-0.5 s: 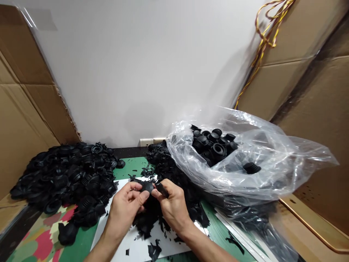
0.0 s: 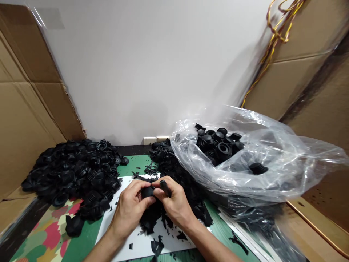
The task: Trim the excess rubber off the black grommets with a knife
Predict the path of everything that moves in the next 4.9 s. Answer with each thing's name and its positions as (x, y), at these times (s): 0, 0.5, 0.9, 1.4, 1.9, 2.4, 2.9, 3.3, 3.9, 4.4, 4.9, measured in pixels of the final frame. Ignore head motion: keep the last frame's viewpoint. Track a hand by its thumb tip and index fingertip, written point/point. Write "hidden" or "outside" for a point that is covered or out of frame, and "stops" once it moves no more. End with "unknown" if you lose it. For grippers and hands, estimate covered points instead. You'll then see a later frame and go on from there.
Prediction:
black rubber grommet: (147, 192) (151, 197) (148, 192) (147, 185) (151, 188) (152, 190) (151, 193) (153, 194) (151, 192) (147, 189) (146, 190)
black-handled knife: (165, 188) (159, 193) (174, 176) (172, 190) (178, 180) (184, 180) (177, 182) (180, 185) (182, 181) (169, 183) (191, 169)
left hand: (152, 195)/(152, 188) (154, 199)/(156, 199) (151, 199)/(151, 185) (144, 179)/(142, 188) (151, 186)/(148, 179) (154, 194)/(147, 185) (155, 201)/(149, 189) (155, 198)/(150, 189) (154, 197)/(149, 187) (147, 191)/(146, 184) (145, 187)/(149, 182)
right hand: (156, 190)/(153, 191) (158, 194)/(157, 197) (176, 174)/(175, 178) (166, 183)/(163, 179) (167, 177)/(164, 179) (172, 179)/(164, 178) (163, 181)/(160, 188) (165, 184)/(164, 192) (170, 175)/(170, 188) (161, 185)/(162, 190) (182, 167)/(181, 174)

